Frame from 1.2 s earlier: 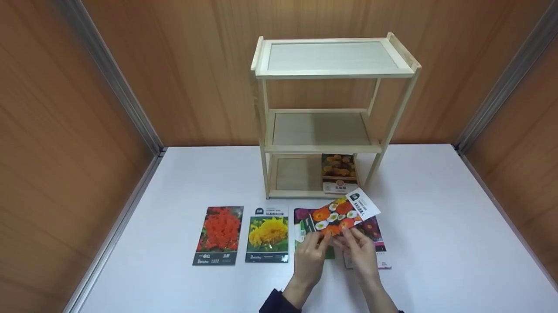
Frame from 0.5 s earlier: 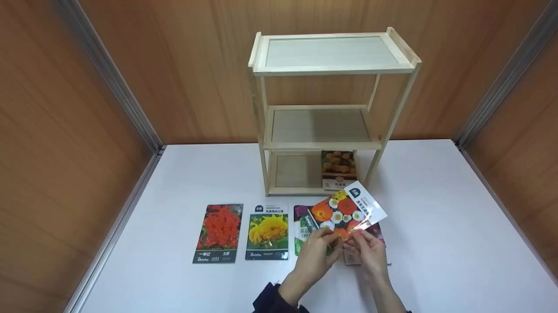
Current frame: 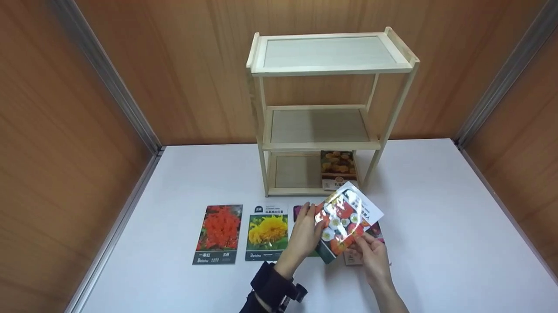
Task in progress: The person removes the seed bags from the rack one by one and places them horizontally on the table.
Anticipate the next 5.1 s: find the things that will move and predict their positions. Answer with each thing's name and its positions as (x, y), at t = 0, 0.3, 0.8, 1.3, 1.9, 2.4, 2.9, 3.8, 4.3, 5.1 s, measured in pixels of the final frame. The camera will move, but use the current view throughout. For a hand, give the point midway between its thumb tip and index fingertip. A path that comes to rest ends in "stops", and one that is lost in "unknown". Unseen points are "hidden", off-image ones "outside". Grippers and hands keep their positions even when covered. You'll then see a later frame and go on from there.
orange and white poppy seed packet: (344, 221) (344, 225) (354, 236) (378, 237) (405, 232) stops
left hand: (315, 213) (312, 219) (326, 239) (353, 244) (380, 244) (386, 243) unknown
right hand: (352, 233) (355, 235) (374, 238) (397, 237) (421, 230) (423, 227) (425, 229) (389, 208) (353, 191) (344, 195)

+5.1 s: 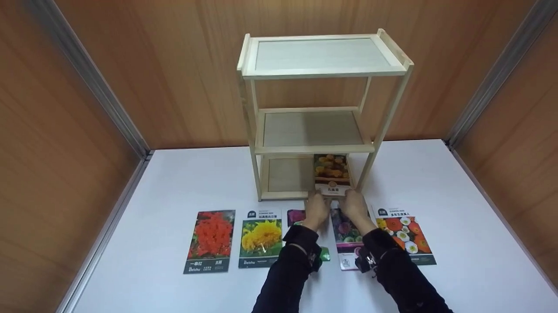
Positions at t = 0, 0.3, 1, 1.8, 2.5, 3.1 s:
orange marigold seed packet: (332, 175) (330, 178) (325, 195) (333, 216) (367, 229) (422, 228)
left hand: (322, 195) (321, 197) (308, 210) (316, 236) (308, 235) (280, 237)
right hand: (339, 199) (339, 197) (344, 204) (352, 229) (389, 240) (443, 242)

